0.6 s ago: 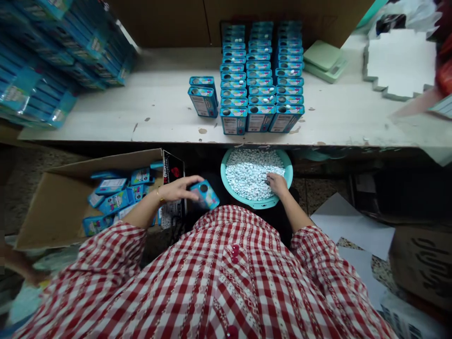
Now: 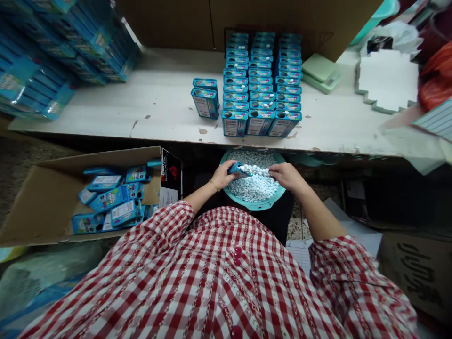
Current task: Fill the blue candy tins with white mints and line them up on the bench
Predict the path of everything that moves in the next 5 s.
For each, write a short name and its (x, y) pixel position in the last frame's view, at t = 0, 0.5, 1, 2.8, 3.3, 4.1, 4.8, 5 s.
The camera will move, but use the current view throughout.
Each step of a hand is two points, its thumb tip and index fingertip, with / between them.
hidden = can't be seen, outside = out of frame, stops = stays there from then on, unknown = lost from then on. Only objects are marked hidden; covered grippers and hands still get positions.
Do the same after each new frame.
narrow metal scoop: (258, 171) (263, 169) (258, 178) (257, 174) (256, 170) (260, 180) (256, 170) (254, 170)
left hand: (238, 176)/(238, 164) (237, 175)/(236, 163) (244, 171)/(239, 162) (234, 170)/(230, 159) (239, 175)/(242, 165) (243, 171)/(239, 164) (239, 176)/(241, 165) (239, 177)/(242, 166)
right hand: (270, 173)/(266, 178) (280, 170)/(276, 173) (259, 179)/(255, 179) (265, 179)/(261, 179) (270, 171)/(265, 174) (261, 183)/(257, 181) (271, 174)/(263, 176) (265, 170)/(261, 172)

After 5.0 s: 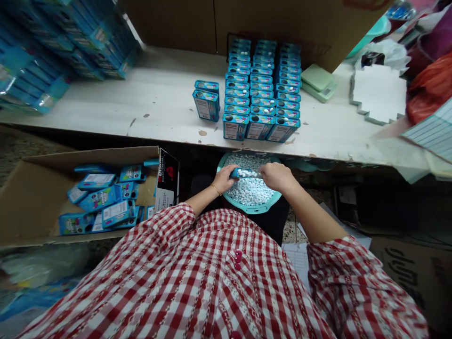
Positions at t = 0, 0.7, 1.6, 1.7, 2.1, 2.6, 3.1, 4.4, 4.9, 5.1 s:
narrow metal scoop: (252, 174) (269, 186) (265, 186) (265, 187) (266, 185) (264, 185) (263, 184) (256, 175) (259, 174) (255, 174)
blue candy tin: (237, 173) (232, 171) (202, 118) (204, 115) stops
blue candy tin: (150, 164) (150, 164) (150, 164) (150, 164) (150, 164) (148, 161) (186, 167) (228, 173) (241, 177) (241, 178)
left hand: (237, 180)/(240, 169) (228, 175)/(228, 164) (200, 124)/(195, 112) (201, 120)/(199, 110) (144, 149)/(139, 140) (151, 166)/(150, 157) (182, 158)/(179, 155) (224, 179)/(218, 168) (237, 184)/(235, 171) (237, 185)/(238, 173)
right hand: (263, 175)/(259, 176) (278, 192)/(275, 190) (272, 192)/(270, 191) (271, 192)/(269, 192) (272, 192)/(273, 190) (270, 192)/(271, 191) (270, 191)/(269, 189) (263, 179)/(259, 179) (265, 173)/(264, 175) (262, 171)/(262, 172)

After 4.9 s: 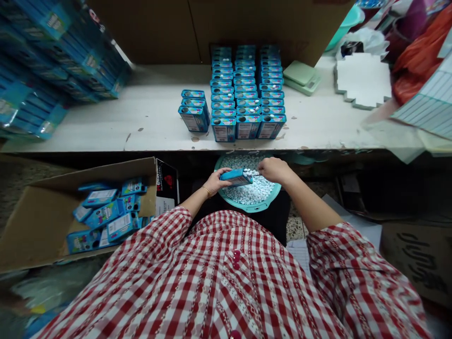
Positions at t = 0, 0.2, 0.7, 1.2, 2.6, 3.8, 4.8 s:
narrow metal scoop: (254, 172) (249, 172) (265, 186) (251, 177) (254, 181) (266, 180) (249, 172)
blue candy tin: (236, 177) (237, 178) (226, 172) (226, 169) (237, 171) (229, 171) (228, 173)
left hand: (233, 184)/(231, 172) (234, 186)/(234, 174) (229, 176)/(225, 170) (226, 174)/(222, 167) (236, 176)/(232, 169) (228, 179)/(225, 170) (229, 181)/(229, 171)
right hand: (259, 171)/(259, 172) (255, 169)/(256, 170) (275, 187)/(271, 186) (259, 181)/(254, 181) (254, 182)/(250, 182) (276, 181)/(273, 183) (259, 173)/(256, 176)

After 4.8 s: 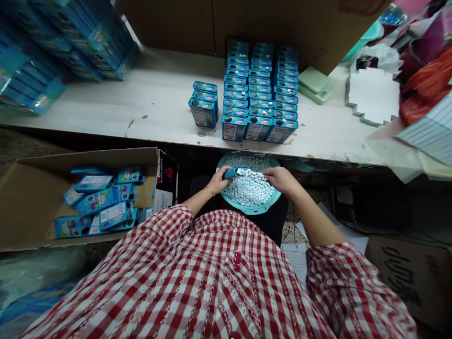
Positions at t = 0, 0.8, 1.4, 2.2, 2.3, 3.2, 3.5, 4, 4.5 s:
narrow metal scoop: (254, 174) (277, 170) (269, 182) (258, 184) (258, 184) (257, 185) (252, 178) (253, 173) (269, 188)
blue candy tin: (232, 173) (218, 146) (201, 120) stops
blue candy tin: hidden (152, 187) (150, 177) (146, 159) (171, 162) (219, 202) (224, 177) (238, 176) (231, 173)
left hand: (232, 180)/(232, 171) (214, 155)/(211, 143) (164, 136)/(158, 129) (148, 163)/(132, 151) (172, 167)/(158, 154) (215, 222)/(227, 189) (229, 192)/(224, 165) (240, 188)/(239, 164) (237, 185)/(229, 162)
right hand: (264, 177)/(260, 180) (287, 177)/(283, 176) (274, 191)/(274, 189) (263, 190)/(262, 189) (265, 191)/(263, 189) (261, 188)/(257, 186) (257, 183)/(254, 181) (265, 176)/(260, 178) (280, 189)/(275, 189)

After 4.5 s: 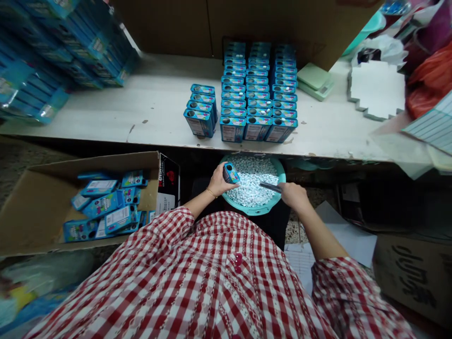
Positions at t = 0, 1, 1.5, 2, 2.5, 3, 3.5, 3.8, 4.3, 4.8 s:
narrow metal scoop: (270, 187) (253, 172) (253, 173) (256, 183) (258, 175) (254, 173) (257, 186) (250, 179) (253, 174) (257, 174)
blue candy tin: (231, 174) (238, 176) (237, 175) (239, 174) (234, 176) (240, 178) (232, 175) (230, 173) (238, 177) (238, 177)
left hand: (237, 186)/(228, 163) (241, 187)/(238, 163) (240, 187)/(236, 163) (245, 185)/(238, 165) (239, 187)/(233, 163) (243, 189)/(240, 166) (241, 187)/(231, 165) (238, 186)/(229, 163) (241, 189)/(238, 165) (242, 189)/(238, 165)
right hand: (281, 189)/(276, 188) (264, 175)/(259, 176) (268, 174)/(262, 174) (258, 186)/(254, 183) (267, 180)/(261, 178) (265, 174)/(260, 174) (263, 190)/(257, 186) (257, 184)/(253, 186) (264, 176)/(260, 179) (271, 177)/(266, 176)

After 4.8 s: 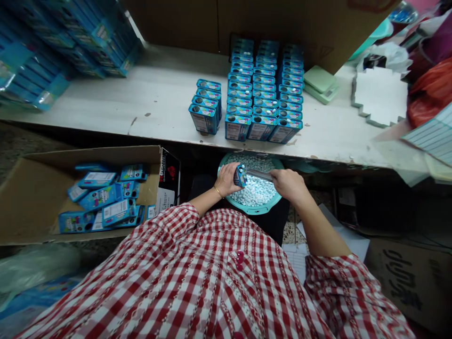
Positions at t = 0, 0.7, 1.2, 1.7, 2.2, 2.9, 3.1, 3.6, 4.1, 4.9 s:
narrow metal scoop: (259, 174) (267, 184) (268, 188) (265, 192) (256, 188) (266, 184) (264, 182) (256, 186) (258, 189) (265, 187)
blue candy tin: (206, 105) (206, 105) (206, 105) (206, 105) (209, 104) (220, 68) stops
blue candy tin: (203, 119) (203, 119) (203, 119) (203, 119) (209, 112) (220, 76) (221, 73) stops
blue candy tin: (239, 176) (240, 170) (227, 157) (204, 131) (211, 122) (219, 82) (221, 78) stops
blue candy tin: hidden hidden hidden hidden hidden hidden hidden (153, 213) (143, 214) (225, 184)
blue candy tin: (208, 95) (208, 95) (208, 95) (208, 95) (210, 87) (222, 52) stops
blue candy tin: (209, 85) (209, 85) (209, 85) (209, 85) (210, 78) (223, 44) stops
left hand: (243, 188)/(241, 164) (249, 181)/(236, 159) (243, 166)/(218, 144) (215, 139)/(191, 110) (206, 129)/(217, 102) (219, 89)/(229, 58) (225, 88)/(227, 52) (148, 172)/(143, 169) (158, 195)/(153, 195) (227, 181)/(222, 176)
right hand: (273, 177)/(268, 177) (279, 190)/(273, 187) (276, 195)/(271, 191) (273, 200)/(268, 197) (264, 194)/(260, 192) (274, 192)/(266, 189) (272, 189)/(267, 185) (262, 194)/(263, 190) (263, 198)/(265, 193) (275, 193)/(269, 189)

